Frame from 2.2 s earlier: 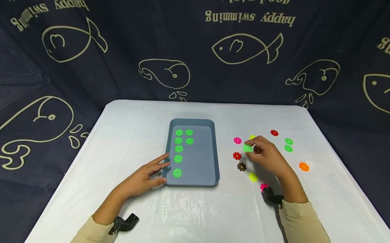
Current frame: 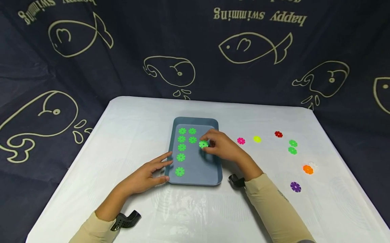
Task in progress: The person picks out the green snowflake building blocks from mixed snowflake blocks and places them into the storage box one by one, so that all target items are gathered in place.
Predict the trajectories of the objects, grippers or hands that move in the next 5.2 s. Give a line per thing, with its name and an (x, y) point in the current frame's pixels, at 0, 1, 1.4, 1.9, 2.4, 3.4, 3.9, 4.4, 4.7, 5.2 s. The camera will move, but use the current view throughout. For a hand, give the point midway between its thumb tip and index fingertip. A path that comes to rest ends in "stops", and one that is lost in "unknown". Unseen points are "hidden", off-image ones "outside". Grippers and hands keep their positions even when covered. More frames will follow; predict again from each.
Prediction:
green snowflake block: (204, 144) (196, 147) stops
right hand: (201, 147) (194, 149) stops

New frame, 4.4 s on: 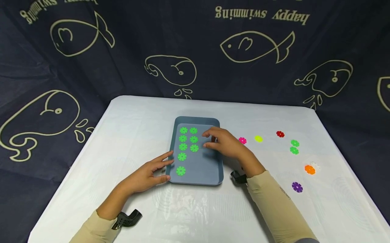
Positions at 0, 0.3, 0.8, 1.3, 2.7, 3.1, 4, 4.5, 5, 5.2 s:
right hand: (203, 142) (219, 139) (251, 135) (275, 140) (293, 151) (295, 150) (295, 152) (294, 152) (294, 151) (292, 150)

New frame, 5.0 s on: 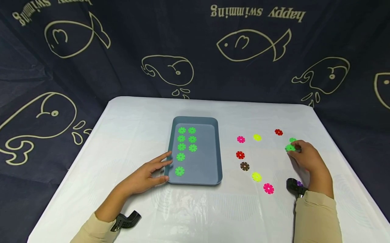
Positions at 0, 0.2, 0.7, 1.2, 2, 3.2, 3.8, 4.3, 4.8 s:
green snowflake block: (290, 148) (289, 147) (279, 143) (272, 139) (249, 140) (221, 153) (215, 154) (207, 154) (197, 154)
right hand: (293, 149) (291, 148) (280, 145) (273, 141) (250, 142) (221, 155) (215, 157) (207, 157) (198, 157)

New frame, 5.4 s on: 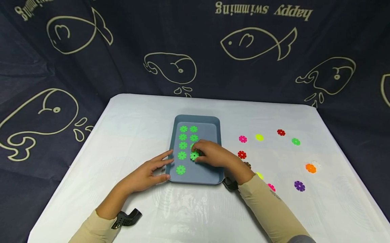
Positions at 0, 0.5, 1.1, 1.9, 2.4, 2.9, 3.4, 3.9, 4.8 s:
right hand: (193, 158) (193, 159) (194, 159) (193, 158) (197, 153) (210, 145) (238, 141) (272, 140) (295, 137)

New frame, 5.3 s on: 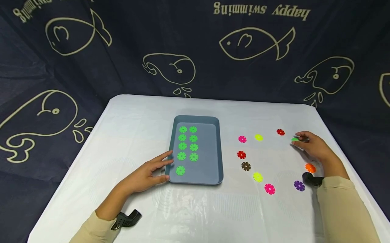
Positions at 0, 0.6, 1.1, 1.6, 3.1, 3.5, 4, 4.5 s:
green snowflake block: (295, 140) (295, 141) (295, 141) (295, 141) (293, 138) (287, 135) (276, 133) (260, 135)
right hand: (295, 139) (295, 141) (296, 142) (295, 142) (292, 139) (287, 136) (275, 134) (260, 136)

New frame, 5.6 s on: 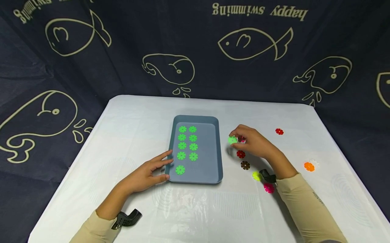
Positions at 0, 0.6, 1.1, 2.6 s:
green snowflake block: (233, 140) (220, 143) (211, 148) hidden
right hand: (232, 143) (219, 146) (210, 151) unknown

